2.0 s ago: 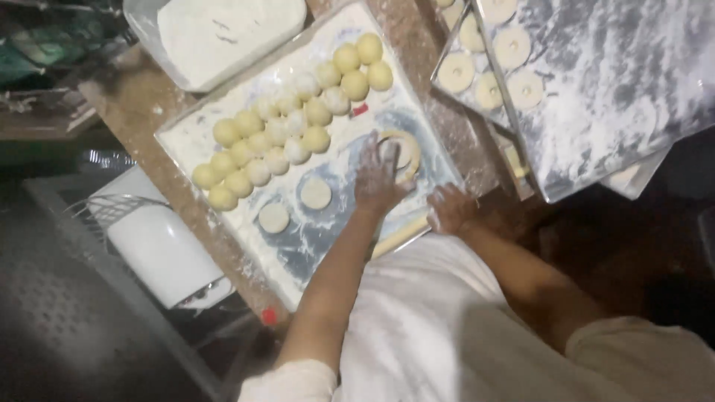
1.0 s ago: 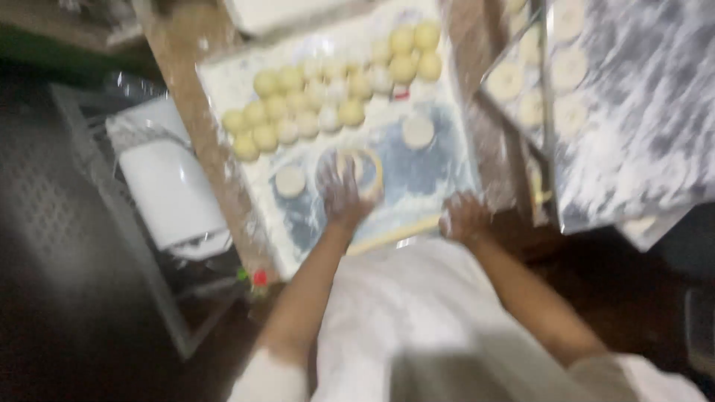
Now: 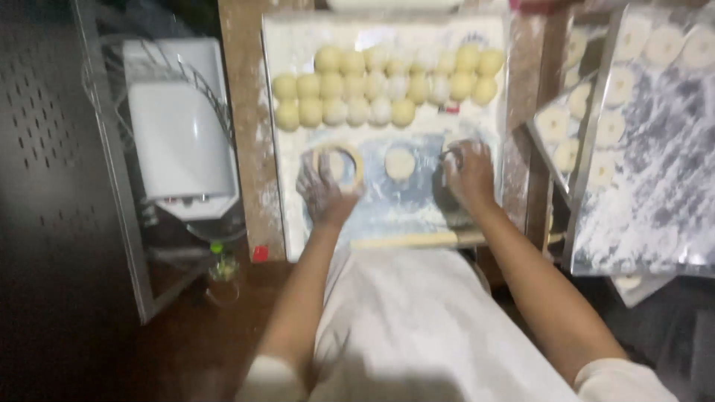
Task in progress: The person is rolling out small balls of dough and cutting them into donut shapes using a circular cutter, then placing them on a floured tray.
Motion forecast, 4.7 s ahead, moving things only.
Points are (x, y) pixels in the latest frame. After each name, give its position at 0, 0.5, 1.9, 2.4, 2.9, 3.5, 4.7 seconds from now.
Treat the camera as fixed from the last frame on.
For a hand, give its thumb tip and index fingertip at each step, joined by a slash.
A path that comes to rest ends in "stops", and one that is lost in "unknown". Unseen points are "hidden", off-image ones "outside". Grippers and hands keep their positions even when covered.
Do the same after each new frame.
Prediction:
tan ring cutter: (336, 169) (324, 214) (327, 220) stops
small red hole cutter: (449, 108) hidden (348, 169) (350, 171) (402, 164) (409, 162) (469, 148)
left hand: (362, 176)/(324, 144) (349, 224)/(310, 194) (355, 170)/(360, 168) (357, 167)/(362, 164) (408, 163)/(414, 161) (419, 156)/(422, 157) (482, 143)/(482, 146)
right hand: (452, 155)/(455, 147) (441, 126)/(441, 113) (435, 214)/(434, 211) (454, 212)/(454, 208) (468, 206)/(475, 211) stops

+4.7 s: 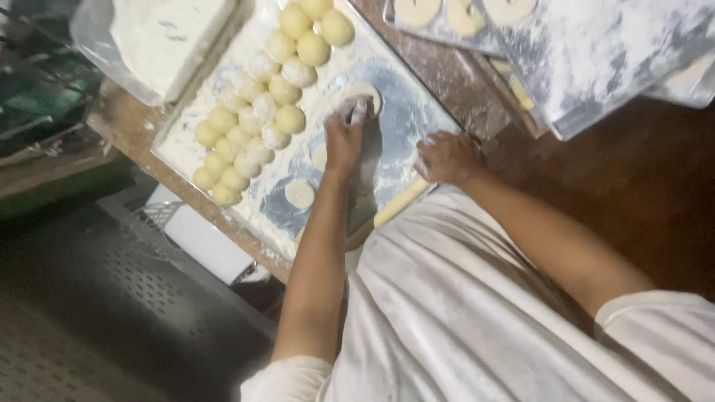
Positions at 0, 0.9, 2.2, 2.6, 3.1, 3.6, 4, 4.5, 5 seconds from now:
small red hole cutter: (363, 105) (379, 197) stops
round donut dough piece: (363, 102) (372, 126) (548, 41) (545, 48) stops
round donut dough piece: (322, 157) (332, 158) (340, 177) (398, 141) (619, 65) (570, 87) (569, 90) stops
round donut dough piece: (299, 193) (299, 193) (299, 193) (299, 193) (299, 193) (299, 193) (303, 192) (307, 200) (296, 227)
left hand: (360, 99)/(369, 96) (340, 162)/(318, 152) (340, 181)/(330, 171) (392, 145)/(387, 131) (498, 116)/(486, 97) (345, 180)/(340, 167) (302, 202)/(279, 198) (311, 208)/(287, 204) (273, 243)/(273, 216)
right hand: (416, 154)/(424, 151) (382, 137)/(367, 109) (559, 83)/(551, 36) (625, 46)/(611, 9) (630, 88)/(646, 41) (574, 123)/(563, 94) (497, 122)/(478, 96) (387, 162)/(368, 153) (324, 201)/(321, 197)

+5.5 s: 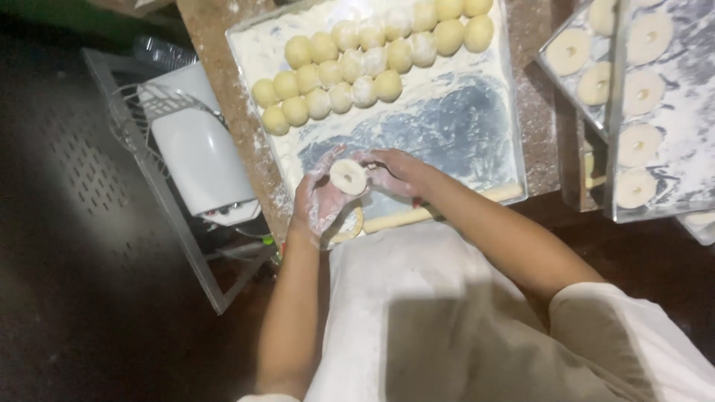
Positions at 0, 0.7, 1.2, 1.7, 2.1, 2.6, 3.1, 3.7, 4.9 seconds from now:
round donut dough piece: (347, 176) (387, 176) (545, 145) outside outside outside stops
yellow dough ball: (298, 50) (298, 50) (298, 50) (298, 50) (298, 50) (298, 50) (298, 50) (298, 50) outside
yellow dough ball: (323, 47) (323, 47) (323, 47) (323, 47) (323, 47) (323, 47) (323, 47) (323, 47) outside
left hand: (324, 171)/(341, 146) (374, 174)/(381, 154) (520, 146)/(498, 111) (471, 174)/(443, 148) (471, 156)/(440, 138) (461, 166)/(430, 150) (502, 166)/(483, 144) (374, 135)/(360, 118) outside
right hand: (373, 153)/(363, 159) (520, 1)/(483, 14) (586, 133)/(563, 123) outside outside outside (643, 196)/(678, 176) (605, 140)/(627, 111) outside

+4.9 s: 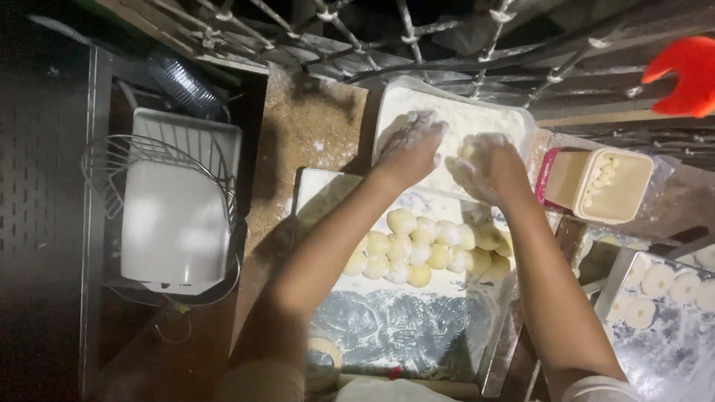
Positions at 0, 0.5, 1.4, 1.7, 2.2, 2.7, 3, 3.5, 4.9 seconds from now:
yellow dough ball: (419, 134) (415, 137) (432, 178) (393, 313) (392, 328) (392, 328) (392, 328) (392, 328) (386, 336)
yellow dough ball: (473, 153) (474, 157) (489, 191) (436, 310) (433, 325) stops
yellow dough ball: (401, 221) (401, 221) (401, 221) (401, 221) (396, 219) (449, 189) (464, 166) (474, 172) (362, 339)
left hand: (443, 153)/(446, 130) (430, 157)/(439, 128) (450, 195)/(446, 175) (406, 339)/(411, 319) (403, 240)/(403, 202) (466, 211)/(456, 174) (474, 162)/(466, 149) (469, 192)/(480, 166) (359, 363)/(366, 331)
right hand: (460, 166)/(475, 147) (466, 175)/(470, 152) (499, 218)/(492, 194) (438, 340)/(442, 321) (434, 269)/(430, 240) (431, 260)/(429, 234) (474, 267)/(482, 241) (511, 279)/(528, 254) (392, 370)/(391, 341)

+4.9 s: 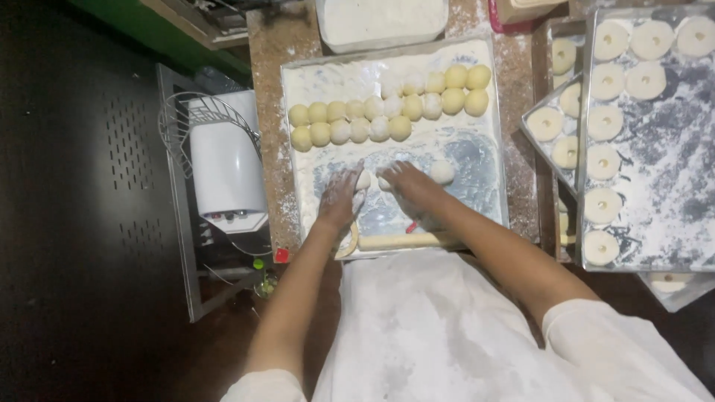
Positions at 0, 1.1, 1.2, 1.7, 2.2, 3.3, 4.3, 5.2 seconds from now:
yellow dough ball: (387, 181) (399, 177) (399, 177) (396, 181) (402, 182) (403, 179) stops
left hand: (363, 199)/(360, 169) (401, 190)/(404, 175) (400, 191)/(404, 176) (400, 192)/(404, 180) (402, 193)/(406, 183) (360, 202)/(369, 173) (402, 190)/(409, 172) (364, 201)/(365, 171)
right hand: (383, 184)/(381, 168) (444, 196)/(436, 174) (446, 200)/(438, 172) (445, 195)/(437, 178) (451, 198)/(444, 172) (452, 192)/(446, 161) (449, 190)/(446, 166) (470, 248)/(472, 228)

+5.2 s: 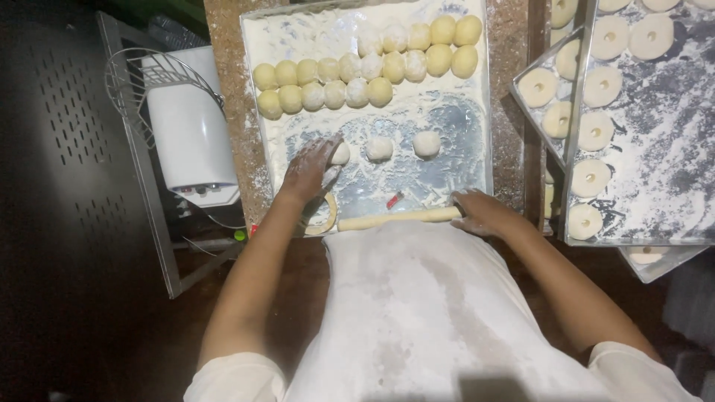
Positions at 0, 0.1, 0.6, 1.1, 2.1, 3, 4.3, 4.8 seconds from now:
wooden rolling pin: (406, 218) (406, 213) (389, 153) (392, 143) (392, 121) (392, 155) (407, 194) (407, 194)
left hand: (338, 175)/(338, 141) (343, 186)/(332, 142) (349, 146)/(341, 141) (359, 124)/(349, 102) (371, 92)/(343, 57) (377, 182)/(355, 130) (365, 150)/(358, 131) (377, 179)/(382, 155)
right hand: (450, 223)/(453, 201) (446, 220)/(453, 200) (430, 142)/(438, 136) (421, 132)/(434, 103) (419, 85)/(446, 58) (412, 168)/(428, 131) (438, 147)/(432, 125) (440, 148)/(455, 133)

